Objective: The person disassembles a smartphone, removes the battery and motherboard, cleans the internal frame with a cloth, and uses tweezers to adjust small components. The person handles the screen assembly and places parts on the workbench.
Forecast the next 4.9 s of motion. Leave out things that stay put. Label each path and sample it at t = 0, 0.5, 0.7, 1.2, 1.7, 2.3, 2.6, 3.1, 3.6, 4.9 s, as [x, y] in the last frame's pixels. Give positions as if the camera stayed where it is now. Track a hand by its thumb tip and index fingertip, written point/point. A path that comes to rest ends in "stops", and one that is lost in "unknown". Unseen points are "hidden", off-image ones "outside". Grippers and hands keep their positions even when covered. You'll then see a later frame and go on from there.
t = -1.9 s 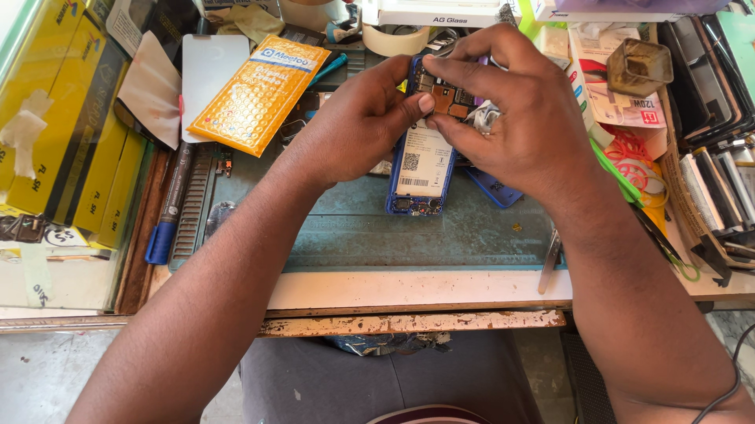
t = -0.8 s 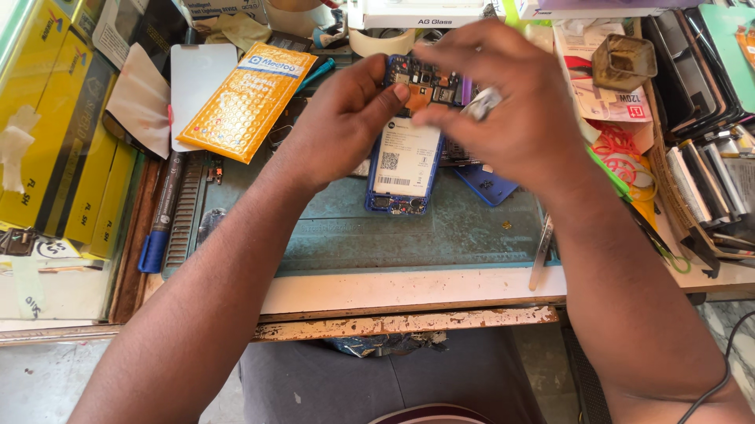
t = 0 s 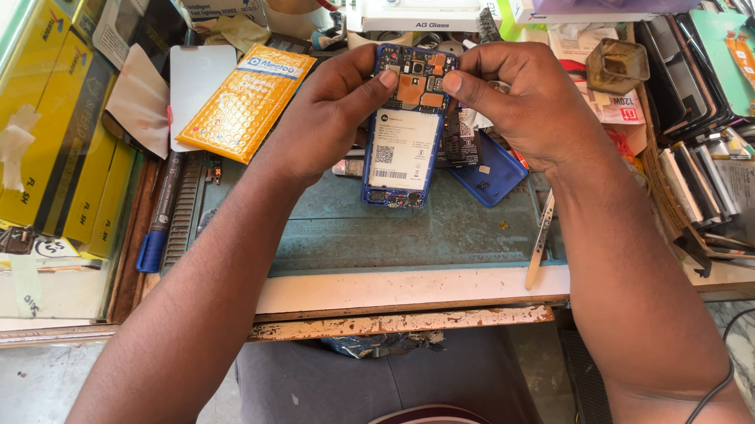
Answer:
blue smartphone frame: [407, 127] [398, 138] [401, 170] [403, 174] [407, 177] [396, 145] [391, 140] [389, 137] [391, 124] [388, 145]
crumpled stained white cloth: [478, 115] [488, 111] [488, 105] [485, 108] [478, 103] [492, 123] [496, 117] [493, 128] [499, 108] [554, 68]
left hand: [393, 80]/[410, 71] [409, 95]/[417, 96] [425, 132]/[415, 134] [432, 137]/[409, 141] [430, 133]/[417, 135] [420, 103]/[411, 111] [412, 102]/[409, 106] [407, 92]/[401, 106] [389, 83]/[401, 68] [388, 104]/[399, 79]
right hand: [445, 86]/[442, 89] [457, 73]/[441, 61] [439, 117]/[435, 98] [436, 124]/[434, 109] [435, 121]/[441, 108] [458, 97]/[441, 86] [450, 111]/[437, 94] [458, 96]/[435, 86] [451, 100]/[443, 75] [533, 75]/[525, 61]

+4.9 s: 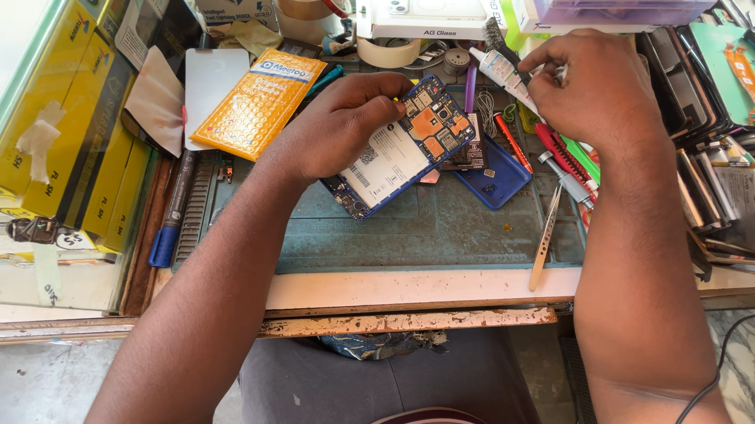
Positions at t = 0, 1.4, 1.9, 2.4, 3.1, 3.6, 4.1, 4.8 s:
blue smartphone frame: [396, 147] [388, 143] [372, 132] [358, 117] [357, 128] [370, 163] [370, 165] [357, 166]
crumpled stained white cloth: [557, 75] [548, 85] [548, 85] [547, 87] [549, 82] [458, 90] [457, 150] [555, 121]
left hand: [398, 107]/[409, 83] [385, 101]/[409, 81] [332, 32]/[437, 86] [354, 59]/[437, 96] [332, 46]/[430, 125] [391, 86]/[437, 154] [394, 90]/[445, 135] [385, 89]/[450, 125]
right hand: [537, 82]/[529, 69] [531, 90]/[522, 84] [535, 89]/[526, 83] [538, 89]/[523, 82] [536, 87]/[525, 77] [457, 87]/[467, 62] [459, 132]/[461, 123] [567, 66]/[572, 52]

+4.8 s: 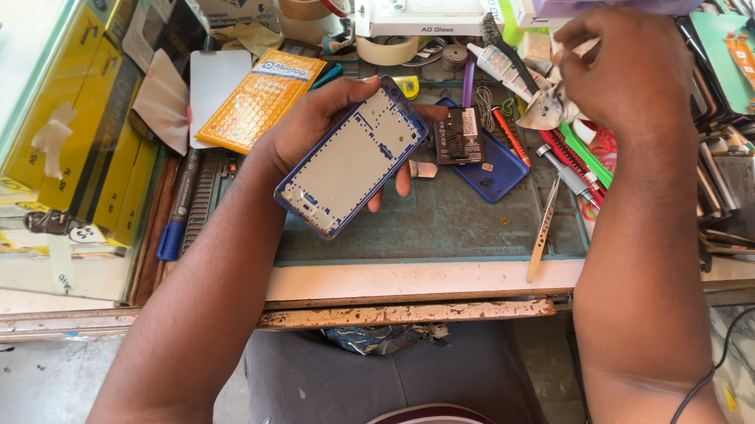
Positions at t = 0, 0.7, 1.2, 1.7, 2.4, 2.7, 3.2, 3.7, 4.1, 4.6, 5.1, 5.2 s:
blue smartphone frame: [350, 158] [372, 205] [383, 224] [387, 231] [381, 267] stops
metal tweezers: [543, 228] [543, 228] [566, 230] [507, 269] [503, 274] [497, 273] [495, 273] [487, 270] [481, 274] [484, 269] [482, 263] [470, 254]
left hand: [375, 81]/[441, 116] [408, 182]/[426, 183] [416, 221]/[432, 187] [433, 209]/[428, 184] [412, 220]/[374, 234] [411, 225]/[368, 231] [414, 228]/[377, 220] stops
right hand: [559, 55]/[564, 41] [574, 195]/[560, 174] [567, 224]/[577, 206] [485, 252]/[502, 238] [475, 257]/[483, 243] [472, 258]/[477, 244] [467, 260]/[469, 242] [459, 257]/[459, 237] [463, 270]/[458, 239] [461, 264]/[458, 241] [454, 252]/[451, 232] [448, 250]/[448, 231]

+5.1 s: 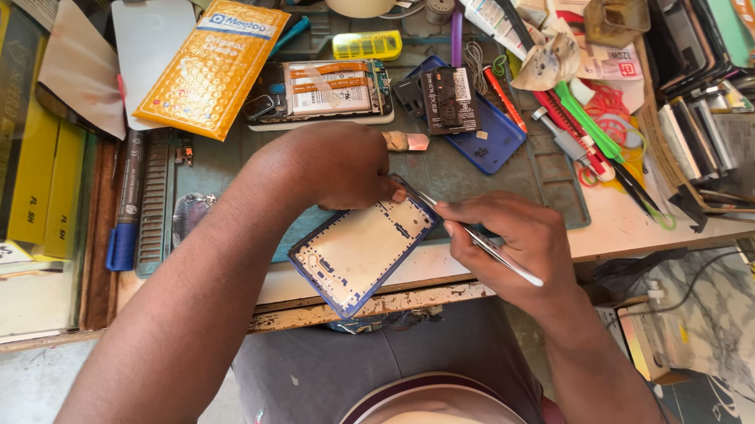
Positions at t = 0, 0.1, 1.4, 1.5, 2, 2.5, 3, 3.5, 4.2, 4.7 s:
blue smartphone frame: [363, 245] [362, 247] [353, 240] [357, 231] [373, 214] [418, 211] [371, 219] [367, 230] stops
metal tweezers: [483, 240] [467, 231] [488, 205] [499, 208] [550, 225] [560, 228] [536, 228] [504, 249] [485, 251] [496, 258]
left hand: [401, 198]/[362, 192] [402, 199]/[361, 192] [402, 193]/[367, 194] [396, 187]/[374, 189] [415, 192]/[401, 168] [419, 218]/[410, 193] [419, 194]/[394, 178] [412, 218]/[383, 181] stops
right hand: [444, 226]/[441, 204] [438, 224]/[438, 203] [456, 192]/[451, 170] [469, 195]/[466, 171] [534, 209]/[533, 189] [542, 210]/[542, 192] [512, 212]/[510, 191] [474, 233]/[475, 219] [453, 228]/[461, 213] [461, 232]/[467, 218]

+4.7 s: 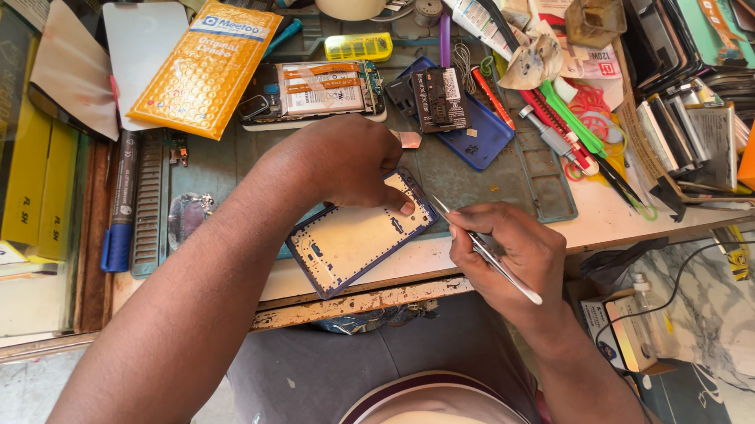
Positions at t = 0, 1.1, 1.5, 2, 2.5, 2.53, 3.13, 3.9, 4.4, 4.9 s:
blue smartphone frame: [362, 232] [360, 230] [360, 229] [358, 230] [358, 227] [358, 226] [355, 230] [347, 244] [349, 255] [352, 253]
metal tweezers: [487, 251] [470, 228] [454, 218] [460, 214] [486, 208] [492, 209] [523, 212] [501, 277] [490, 262] [484, 242]
left hand: [405, 216]/[371, 182] [405, 216]/[374, 181] [405, 215]/[373, 179] [406, 217]/[370, 182] [403, 207]/[376, 181] [402, 202]/[378, 180] [407, 205]/[407, 194] [397, 297]/[358, 199] [412, 295]/[358, 211] [413, 293]/[359, 213]
right hand: [452, 226]/[458, 213] [434, 206]/[439, 192] [425, 200]/[432, 184] [428, 197]/[433, 181] [454, 189]/[455, 173] [461, 189]/[463, 173] [499, 192]/[499, 175] [454, 257]/[457, 242] [445, 242]/[447, 228] [438, 232]/[437, 217]

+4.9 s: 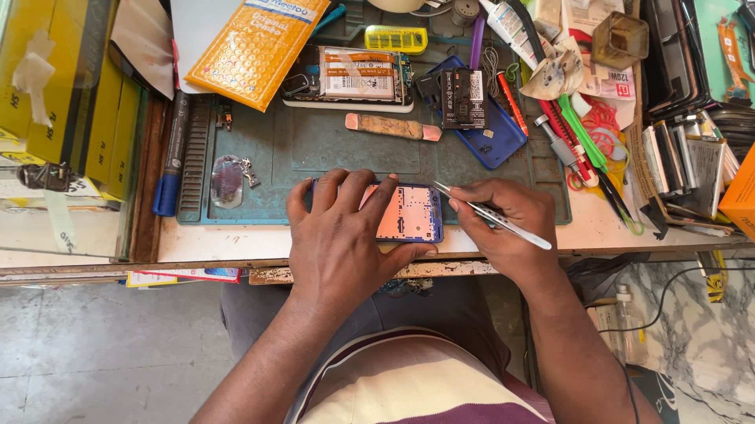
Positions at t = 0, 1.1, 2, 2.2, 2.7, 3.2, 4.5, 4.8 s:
blue smartphone frame: [377, 212] [370, 217] [369, 218] [367, 217] [369, 216] [367, 215] [357, 214] [358, 215]
metal tweezers: [493, 217] [499, 213] [482, 219] [476, 219] [492, 216] [470, 209] [447, 202] [453, 197]
left hand: [427, 253]/[388, 178] [408, 269]/[380, 190] [397, 259]/[375, 192] [398, 260]/[375, 193] [403, 261]/[376, 191] [402, 260]/[373, 190] [370, 269]/[335, 169] [371, 269]/[335, 178]
right hand: [453, 205]/[455, 191] [459, 207]/[460, 198] [438, 216]/[443, 206] [433, 217]/[443, 208] [438, 211]/[450, 205] [423, 209]/[433, 199] [404, 203]/[413, 195] [404, 197]/[412, 190]

